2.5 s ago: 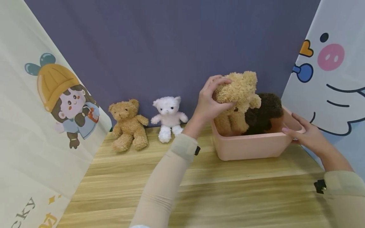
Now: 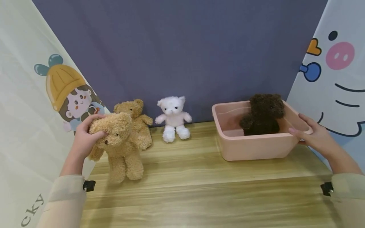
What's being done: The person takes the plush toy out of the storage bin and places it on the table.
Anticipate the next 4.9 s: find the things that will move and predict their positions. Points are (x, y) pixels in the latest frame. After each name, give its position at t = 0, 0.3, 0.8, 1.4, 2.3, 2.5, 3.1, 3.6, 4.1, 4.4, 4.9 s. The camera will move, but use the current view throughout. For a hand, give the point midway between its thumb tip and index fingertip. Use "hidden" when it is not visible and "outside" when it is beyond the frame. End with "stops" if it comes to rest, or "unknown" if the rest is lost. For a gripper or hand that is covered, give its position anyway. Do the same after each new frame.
light brown teddy bear: (118, 144) (117, 153) (120, 152) (124, 153) (126, 152) (126, 150) stops
left hand: (106, 124) (107, 129) (107, 130) (116, 136) (115, 138) (116, 135) (116, 125) (119, 114) (146, 103) (173, 102) (199, 100)

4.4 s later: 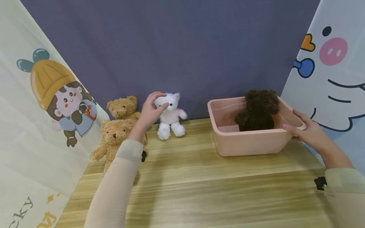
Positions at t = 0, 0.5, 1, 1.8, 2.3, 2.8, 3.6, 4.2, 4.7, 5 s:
dark brown teddy bear: (258, 111) (258, 111) (258, 111) (258, 111) (262, 115) (262, 114) (263, 114) (269, 106) (271, 93) (262, 92)
left hand: (168, 99) (194, 97) (214, 90) (268, 90) (272, 100) unknown

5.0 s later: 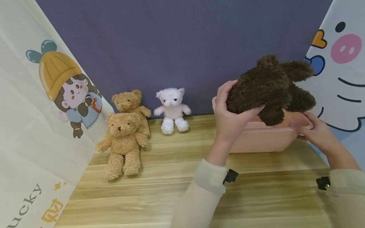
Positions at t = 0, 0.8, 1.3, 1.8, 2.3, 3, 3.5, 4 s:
dark brown teddy bear: (270, 89) (169, 119) (163, 137) (166, 139) (171, 132) (175, 133) stops
left hand: (254, 92) (146, 130) (148, 130) (156, 125) (160, 121) (167, 119) (169, 114) (169, 112)

